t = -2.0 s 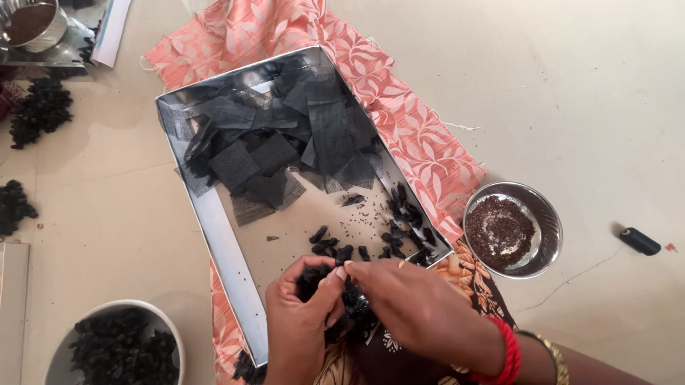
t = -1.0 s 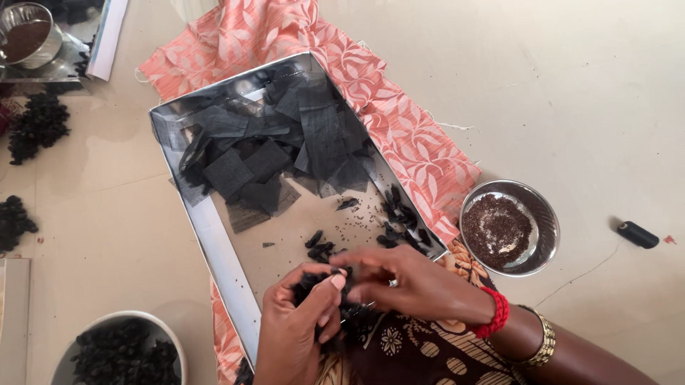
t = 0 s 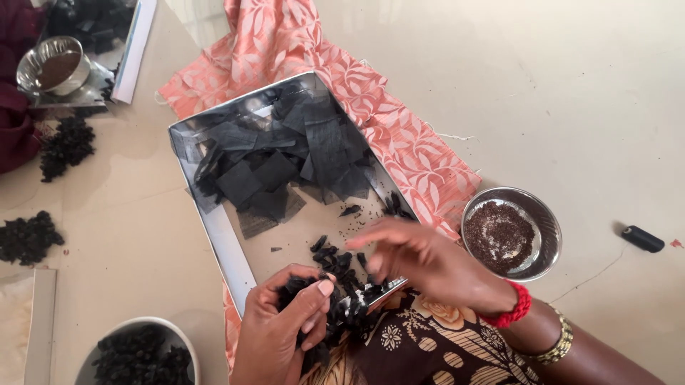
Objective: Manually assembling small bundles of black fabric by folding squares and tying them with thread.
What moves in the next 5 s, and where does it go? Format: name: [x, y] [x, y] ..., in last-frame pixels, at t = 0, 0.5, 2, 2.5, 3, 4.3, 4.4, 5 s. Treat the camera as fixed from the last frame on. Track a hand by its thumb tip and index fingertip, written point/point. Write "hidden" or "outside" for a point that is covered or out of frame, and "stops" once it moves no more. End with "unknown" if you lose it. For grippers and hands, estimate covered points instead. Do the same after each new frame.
string of tied black fabric bundles: [300, 293] [295, 291] [297, 285] [309, 286] [299, 283] [309, 287] [310, 279] [306, 288]
black thread spool: [642, 238] [642, 238] [642, 238] [642, 238] [642, 238] [611, 220] [599, 206] [544, 155]
left hand: [325, 286]/[328, 281] [319, 286]/[320, 282] [319, 280]/[319, 278] [328, 280]/[334, 274] [320, 267]/[326, 264] [322, 267]/[324, 261] [317, 265]/[323, 259] [328, 274]/[336, 276]
right hand: [374, 268]/[347, 248] [376, 244]/[369, 266] [340, 269]/[341, 283] [361, 278]/[334, 270] [374, 265]/[369, 273] [361, 266]/[321, 243] [361, 287]/[325, 281] [500, 211]/[473, 212]

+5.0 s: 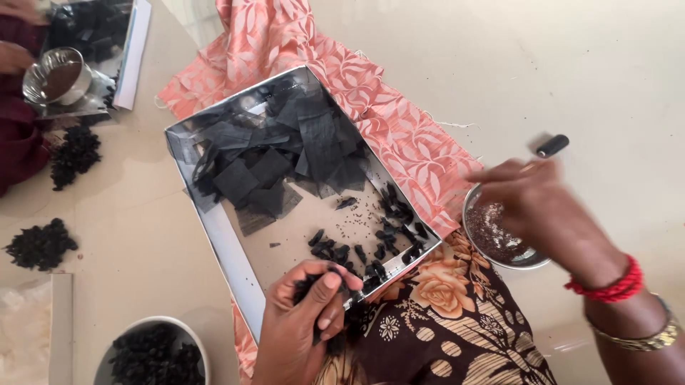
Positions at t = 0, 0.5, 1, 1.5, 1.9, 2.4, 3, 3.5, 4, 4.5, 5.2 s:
string of tied black fabric bundles: [308, 288] [294, 286] [285, 289] [318, 287] [304, 289] [311, 289] [301, 302] [325, 288] [325, 290] [306, 285] [305, 282]
black thread spool: [552, 145] [509, 116] [497, 100] [490, 77] [479, 90] stops
left hand: [330, 274]/[338, 275] [318, 270]/[318, 268] [308, 273]/[310, 271] [343, 277]/[347, 275] [327, 275]/[329, 274] [329, 269]/[334, 264] [316, 296]/[321, 291] [344, 276]/[358, 267] [348, 277]/[352, 274] [326, 273]/[329, 268] [325, 269]/[328, 266]
right hand: [505, 205]/[478, 207] [399, 285]/[384, 282] [472, 213]/[459, 217] [481, 213]/[456, 178] [394, 308]/[377, 307] [377, 284]/[327, 249] [516, 222]/[503, 223] [386, 283]/[354, 231] [393, 234]/[374, 215] [526, 218]/[509, 215] [375, 295]/[359, 296]

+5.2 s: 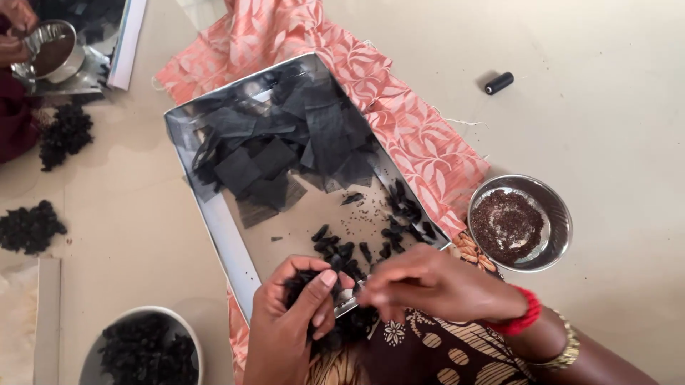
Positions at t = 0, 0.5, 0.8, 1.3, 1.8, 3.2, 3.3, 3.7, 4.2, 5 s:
string of tied black fabric bundles: [305, 287] [313, 291] [314, 294] [315, 319] [343, 332] [310, 301] [310, 300] [304, 299] [306, 300] [316, 296]
small folded black fabric bundle: [353, 198] [353, 198] [353, 198] [353, 198] [336, 214] [332, 278] [331, 276] hidden hidden hidden
left hand: [326, 274]/[329, 271] [335, 276]/[338, 274] [334, 283]/[343, 277] [343, 313]/[342, 312] [366, 323]/[365, 322] [336, 283]/[342, 277] [337, 282]/[340, 276] [329, 285]/[335, 282] [335, 290]/[339, 283] [339, 285]/[346, 283]
right hand: [377, 302]/[361, 302] [367, 292]/[327, 254] [413, 286]/[370, 273] [543, 246]/[524, 248] [362, 218]/[343, 203] [353, 277]/[346, 272] [351, 277]/[345, 274] [363, 304]/[333, 276] [372, 268]/[359, 273] [385, 257]/[368, 251]

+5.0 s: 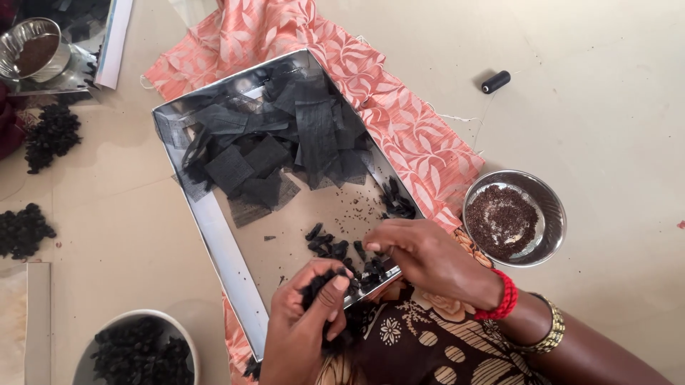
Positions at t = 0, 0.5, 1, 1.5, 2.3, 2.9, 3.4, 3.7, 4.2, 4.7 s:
string of tied black fabric bundles: [319, 289] [321, 287] [321, 284] [316, 291] [302, 286] [307, 288] [316, 295] [313, 286] [292, 286] [317, 300]
left hand: [343, 277]/[350, 276] [348, 278]/[353, 272] [343, 271]/[345, 269] [344, 274]/[348, 269] [319, 271]/[323, 270] [334, 275]/[336, 273] [347, 285]/[344, 281] [330, 271]/[332, 265] [313, 275]/[316, 270] [344, 291]/[352, 284]
right hand: [388, 249]/[371, 243] [382, 319]/[366, 322] [409, 277]/[402, 280] [374, 288]/[329, 258] [522, 214]/[514, 213] [415, 302]/[392, 292] [380, 297]/[322, 261] [374, 298]/[334, 289] [504, 237]/[500, 240] [382, 289]/[349, 246]

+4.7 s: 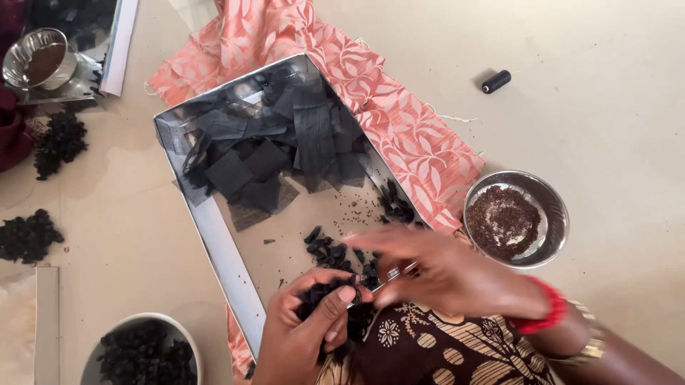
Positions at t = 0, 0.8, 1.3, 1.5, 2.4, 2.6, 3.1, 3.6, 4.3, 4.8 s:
string of tied black fabric bundles: [318, 298] [293, 296] [324, 298] [326, 297] [315, 290] [311, 299] [309, 324] [368, 339] [299, 300] [320, 293]
left hand: [345, 290]/[352, 283] [318, 284]/[321, 280] [350, 290]/[353, 285] [354, 290]/[356, 285] [335, 281]/[338, 270] [338, 290]/[345, 280] [343, 314]/[337, 308] [393, 340]/[395, 332] [321, 282]/[327, 280] [347, 281]/[350, 276]
right hand: [382, 288]/[348, 246] [498, 224]/[477, 221] [489, 228]/[470, 203] [385, 304]/[352, 254] [377, 307]/[336, 296] [409, 289]/[378, 267] [556, 269]/[538, 264] [356, 235]/[327, 230] [341, 245]/[321, 245] [350, 274]/[338, 265]

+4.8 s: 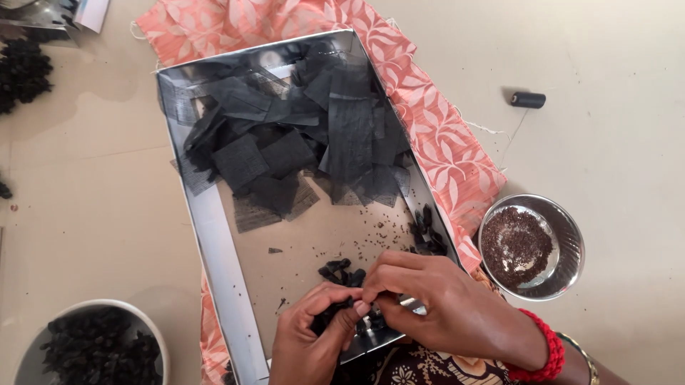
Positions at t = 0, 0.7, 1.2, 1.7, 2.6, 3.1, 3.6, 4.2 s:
string of tied black fabric bundles: [329, 317] [312, 311] [318, 315] [304, 319] [322, 313] [326, 306] [322, 307] [313, 311]
small folded black fabric bundle: hidden [349, 285] [355, 285] [357, 286] [359, 288] [356, 273] hidden hidden
left hand: [363, 305]/[365, 299] [342, 298]/[342, 291] [347, 302]/[345, 294] [329, 308]/[323, 302] [350, 300]/[348, 295] [355, 287]/[351, 281] [353, 294]/[350, 293] [347, 304]/[350, 300]
right hand: [380, 310]/[368, 299] [369, 288]/[364, 278] [376, 286]/[373, 274] [386, 287]/[380, 271] [380, 288]/[376, 282] [375, 280]/[372, 264] [386, 307]/[370, 283] [391, 285]/[386, 292]

